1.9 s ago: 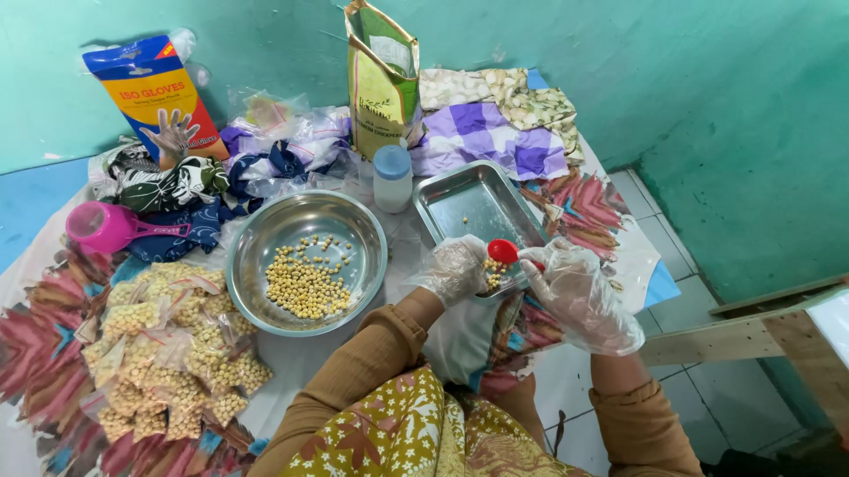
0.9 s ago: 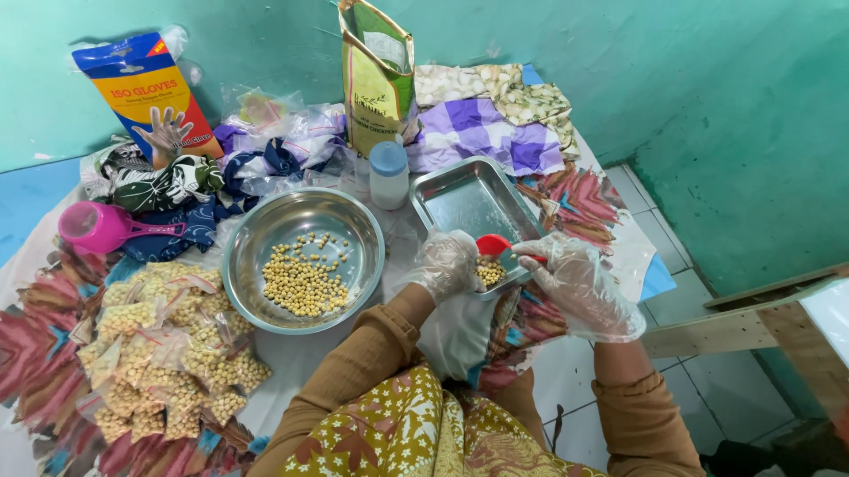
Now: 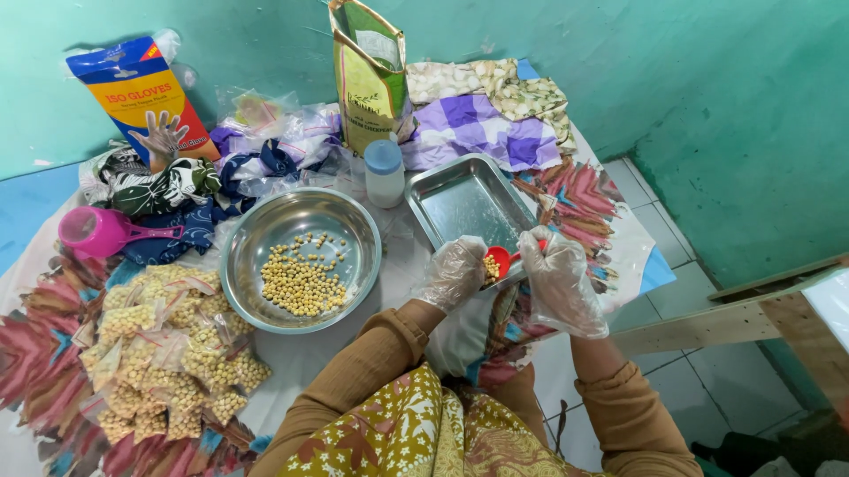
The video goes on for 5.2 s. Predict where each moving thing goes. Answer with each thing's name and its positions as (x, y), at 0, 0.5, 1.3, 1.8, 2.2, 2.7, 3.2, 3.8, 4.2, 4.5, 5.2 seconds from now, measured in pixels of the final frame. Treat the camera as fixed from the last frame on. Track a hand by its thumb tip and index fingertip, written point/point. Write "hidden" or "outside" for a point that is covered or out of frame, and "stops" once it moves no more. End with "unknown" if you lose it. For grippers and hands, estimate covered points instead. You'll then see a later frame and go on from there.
red plastic spoon: (508, 260) (511, 242) (276, 275) (460, 240) (493, 255) (503, 266) (500, 266) (495, 259) (498, 268) (497, 254) (285, 275)
left hand: (479, 262)/(476, 257) (477, 241)/(482, 229) (277, 265)/(277, 266) (436, 264)/(434, 254) (473, 274)/(457, 261) (478, 273)/(472, 267) (478, 282)/(477, 275) (479, 312)/(469, 275) (480, 308)/(471, 272) (484, 263)/(480, 238) (291, 250)/(294, 236)
right hand: (522, 240)/(522, 255) (549, 217)/(538, 223) (334, 289)/(328, 279) (480, 238)/(475, 230) (506, 259)/(502, 255) (512, 261)/(511, 267) (519, 242)/(514, 255) (514, 250)/(511, 252) (522, 233)/(523, 248) (536, 220)/(534, 233) (347, 265)/(342, 262)

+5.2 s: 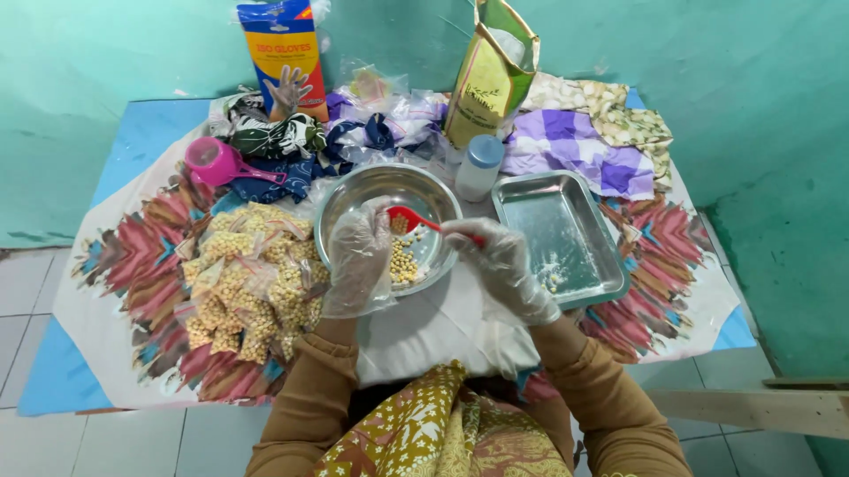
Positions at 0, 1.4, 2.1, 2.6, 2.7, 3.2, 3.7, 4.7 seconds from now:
red plastic spoon: (421, 221) (538, 204) (537, 219) stops
plastic shaker bottle with blue lid: (480, 168) (480, 168) (480, 157) (398, 184) (386, 181) (378, 182) (391, 197) (428, 187)
left hand: (385, 212)/(390, 201) (498, 242)/(483, 240) (421, 213)/(415, 200) (374, 171)/(393, 171) (376, 178)/(380, 156) (350, 196)/(336, 160) (362, 208)/(353, 181) (416, 233)/(398, 189)
right hand: (449, 234)/(441, 231) (504, 230)/(511, 219) (451, 154)/(493, 124) (379, 228)/(377, 176) (387, 242)/(371, 184) (341, 207)/(376, 161) (361, 216)/(391, 177) (435, 173)/(461, 157)

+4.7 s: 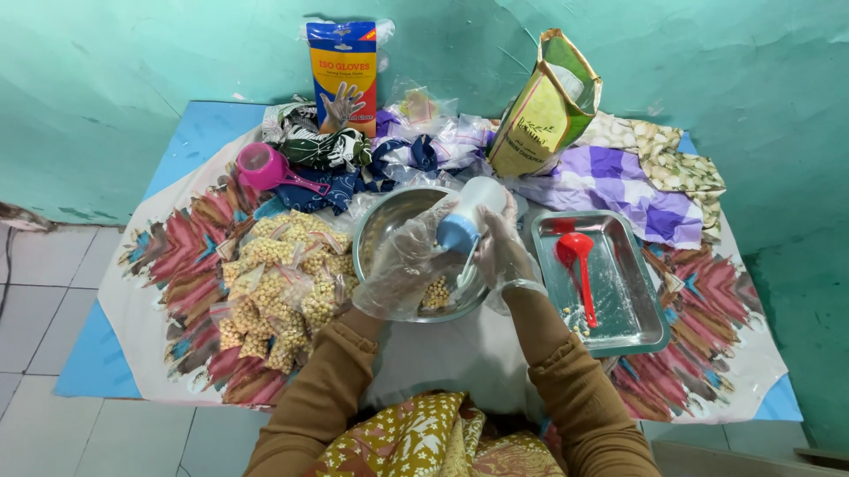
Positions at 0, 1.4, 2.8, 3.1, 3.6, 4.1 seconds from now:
plastic shaker bottle with blue lid: (471, 216) (511, 197) stops
loose yellow soybeans: (434, 291) (427, 273) (428, 271) (432, 272) (432, 269) (428, 280)
left hand: (455, 263)/(442, 216) (415, 293)/(407, 262) (428, 296)/(427, 263) (395, 257)/(384, 248) (424, 292)/(419, 251) (438, 293)/(424, 269)
right hand: (482, 205)/(508, 189) (425, 307)/(422, 247) (434, 286)/(439, 259) (431, 266)/(441, 250) (430, 292)/(444, 250) (427, 288)/(429, 262)

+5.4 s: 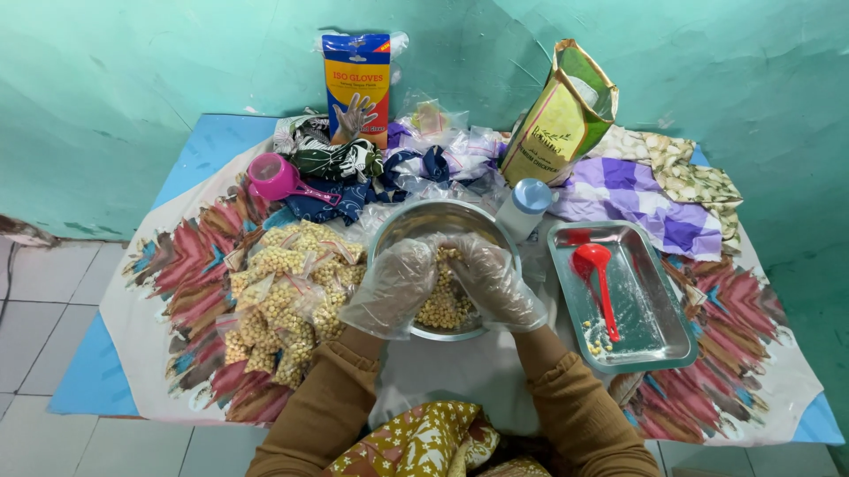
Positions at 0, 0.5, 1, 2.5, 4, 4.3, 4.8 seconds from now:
left hand: (449, 292)/(437, 237) (446, 312)/(440, 280) (455, 261)/(427, 245) (442, 283)/(435, 265) (439, 299)/(423, 276) (428, 301)/(421, 289) (453, 275)/(434, 261)
right hand: (441, 260)/(439, 239) (437, 314)/(440, 277) (441, 270)/(441, 238) (441, 303)/(439, 281) (437, 301)/(447, 238) (442, 315)/(440, 277) (441, 283)/(453, 239)

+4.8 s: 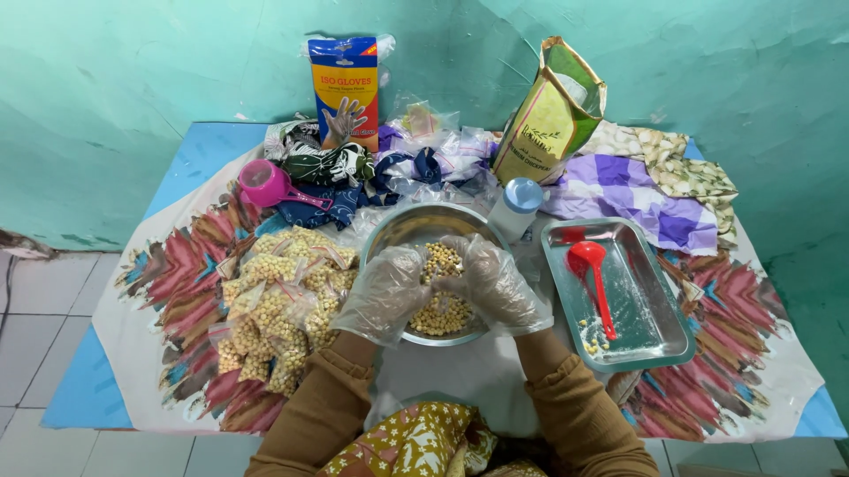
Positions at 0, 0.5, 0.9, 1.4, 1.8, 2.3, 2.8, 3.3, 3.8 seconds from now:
left hand: (442, 280)/(423, 266) (433, 303)/(424, 286) (441, 291)/(421, 262) (415, 287)/(407, 277) (452, 287)/(422, 266) (444, 301)/(427, 279) (441, 319)/(420, 293) (432, 248)/(412, 243) (444, 251)/(428, 232)
right hand: (430, 289)/(440, 243) (423, 314)/(425, 293) (439, 286)/(442, 248) (428, 296)/(429, 274) (432, 289)/(434, 246) (429, 302)/(426, 287) (432, 332)/(430, 291) (442, 279)/(437, 259) (431, 310)/(428, 284)

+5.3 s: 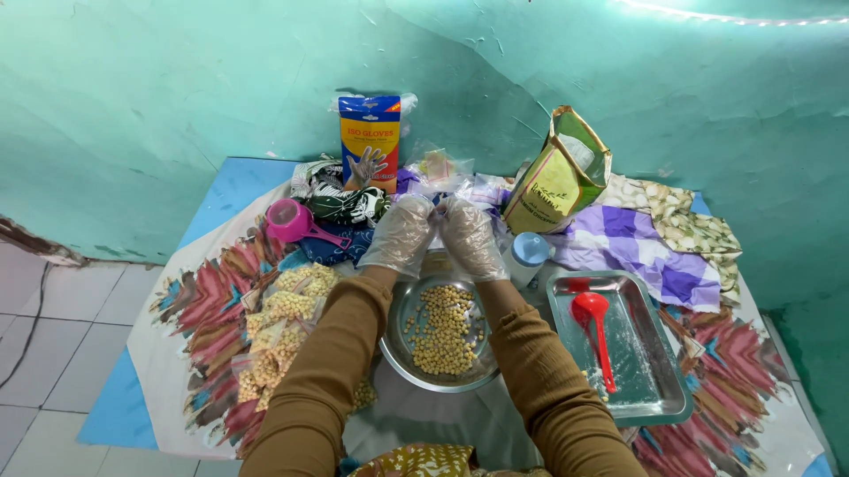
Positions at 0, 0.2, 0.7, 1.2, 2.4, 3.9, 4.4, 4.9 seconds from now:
small clear plastic bag: (435, 223) (434, 235) (437, 302) (443, 307) (443, 301) (448, 311) (448, 308) (452, 318)
left hand: (440, 214)/(425, 210) (430, 222)/(430, 225) (422, 288)/(414, 281) (458, 327)/(448, 285) (461, 306)/(444, 281) (447, 309)/(453, 307) (451, 308)/(453, 315) (456, 310)/(455, 323)
right hand: (428, 225)/(427, 218) (430, 234)/(433, 225) (455, 293)/(455, 286) (449, 313)/(448, 286) (457, 300)/(451, 279) (447, 315)/(451, 310) (454, 307)/(454, 301) (429, 338)/(436, 317)

